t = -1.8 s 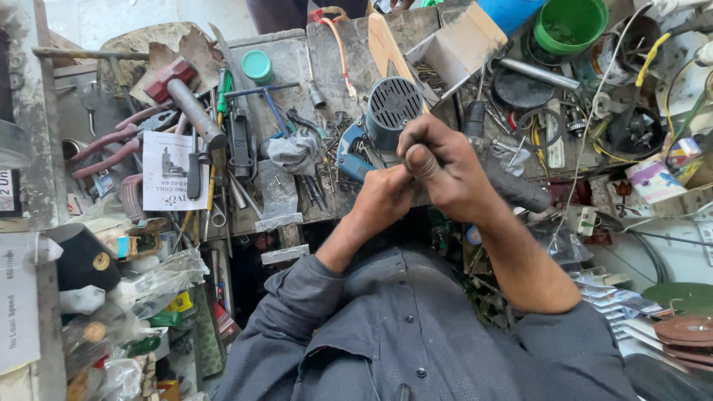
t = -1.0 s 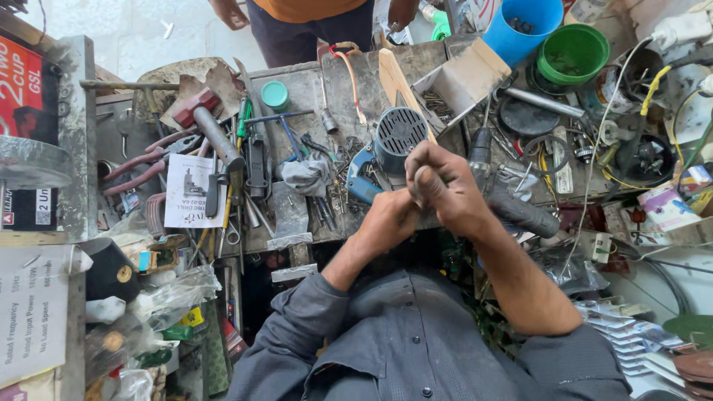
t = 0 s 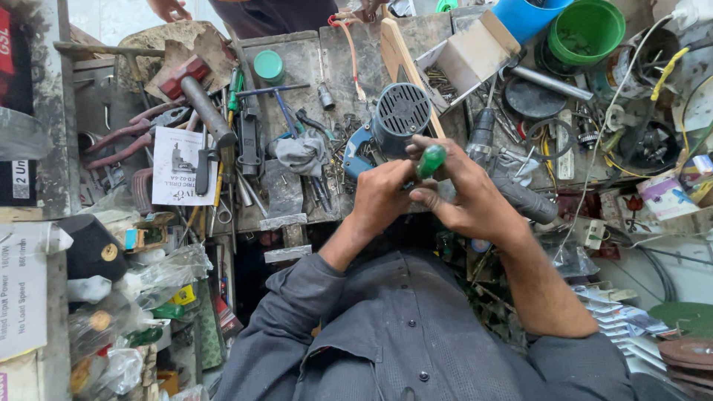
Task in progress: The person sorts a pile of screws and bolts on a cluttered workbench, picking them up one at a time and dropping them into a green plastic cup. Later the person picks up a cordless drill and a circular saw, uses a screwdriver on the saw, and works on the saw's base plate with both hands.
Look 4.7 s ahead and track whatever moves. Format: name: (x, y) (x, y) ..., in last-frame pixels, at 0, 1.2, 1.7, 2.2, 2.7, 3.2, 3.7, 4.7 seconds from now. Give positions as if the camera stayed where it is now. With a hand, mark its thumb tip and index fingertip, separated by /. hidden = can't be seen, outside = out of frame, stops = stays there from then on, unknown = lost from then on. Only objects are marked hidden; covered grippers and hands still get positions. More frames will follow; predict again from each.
blue circular saw with wooden base board: (397, 120) (397, 120) (397, 120) (397, 120) (397, 120) (397, 120) (406, 131) (415, 137)
green-handled screwdriver with yellow shaft: (429, 164) (365, 100) (295, 128) (295, 146) (287, 148) (281, 153) stops
grey cordless drill: (490, 173) (490, 173) (490, 173) (491, 170) (520, 163) (631, 114) (480, 86) (454, 79)
left hand: (422, 185)/(417, 170) (372, 129)/(368, 119) (284, 161)/(280, 161) (280, 173)/(279, 170) (279, 157)/(274, 152) (381, 134)/(372, 105) (391, 134)/(382, 120) (396, 137)/(389, 125)
right hand: (417, 191)/(416, 145) (362, 116)/(350, 65) (509, 152)/(520, 125) (498, 201)/(507, 154) (522, 200)/(543, 157) (647, 210)/(637, 190) (488, 131)/(453, 97) (484, 134)/(437, 91)

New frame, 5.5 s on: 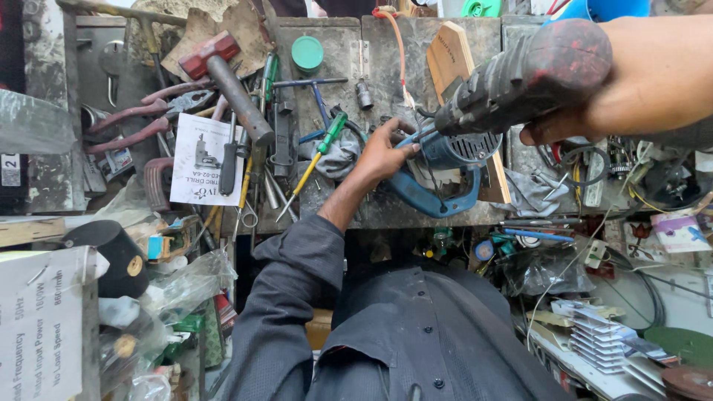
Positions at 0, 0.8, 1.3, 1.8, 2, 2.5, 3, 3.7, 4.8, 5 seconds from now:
blue circular saw with wooden base board: (452, 150) (446, 142) (435, 139) (425, 140) (429, 139) (440, 137) (458, 128) (401, 119) (442, 102) (452, 106)
grey cordless drill: (524, 84) (648, 159) (581, 237) (518, 202) (520, 200) (555, 206) stops
small white and green cardboard box: (512, 85) (512, 85) (512, 85) (512, 85) (512, 85) (512, 85) (512, 85) (512, 85) (519, 82) (526, 75)
left hand: (424, 144)/(417, 127) (404, 140)/(404, 134) (387, 153)/(377, 127) (391, 184)/(388, 179) (395, 173)/(399, 168) (404, 164)/(412, 159) (424, 160)/(423, 152) (435, 155)/(409, 140) (455, 169)/(458, 167) (463, 172)/(463, 170)
right hand: (535, 148)/(501, 114) (629, 233)/(630, 203) (545, 249)/(589, 219) (524, 221)/(523, 182) (520, 230)/(528, 182) (415, 222)/(421, 185) (420, 209)/(429, 175) (386, 189)/(409, 152) (466, 112)/(506, 67) (469, 100)/(515, 61)

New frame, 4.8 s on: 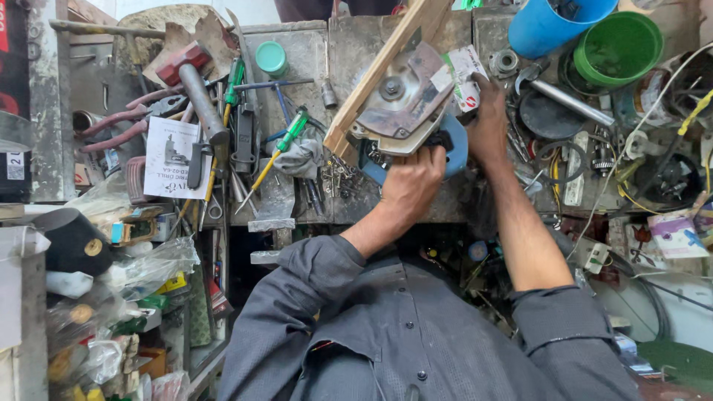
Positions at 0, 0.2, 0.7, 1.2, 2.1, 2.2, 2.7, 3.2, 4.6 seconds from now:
blue circular saw with wooden base board: (401, 98) (410, 102) (422, 109) stops
blue saw handle cover: (451, 156) (458, 159) (458, 175) (461, 175) (413, 256) (373, 256) (310, 194) (307, 195) (292, 201)
left hand: (428, 165)/(429, 164) (436, 169)/(435, 167) (451, 189)/(439, 168) (455, 197)/(441, 166) (384, 258)/(393, 239) (356, 259)/(354, 238) (310, 217)/(293, 193) (309, 214)/(292, 185) (414, 196)/(414, 184)
right hand: (440, 107)/(476, 60) (444, 95)/(485, 53) (471, 126)/(479, 108) (465, 146)/(476, 125) (479, 215)/(479, 204) (475, 208)/(481, 192) (464, 191)/(456, 161) (471, 179)/(462, 154) (447, 188)/(450, 161)

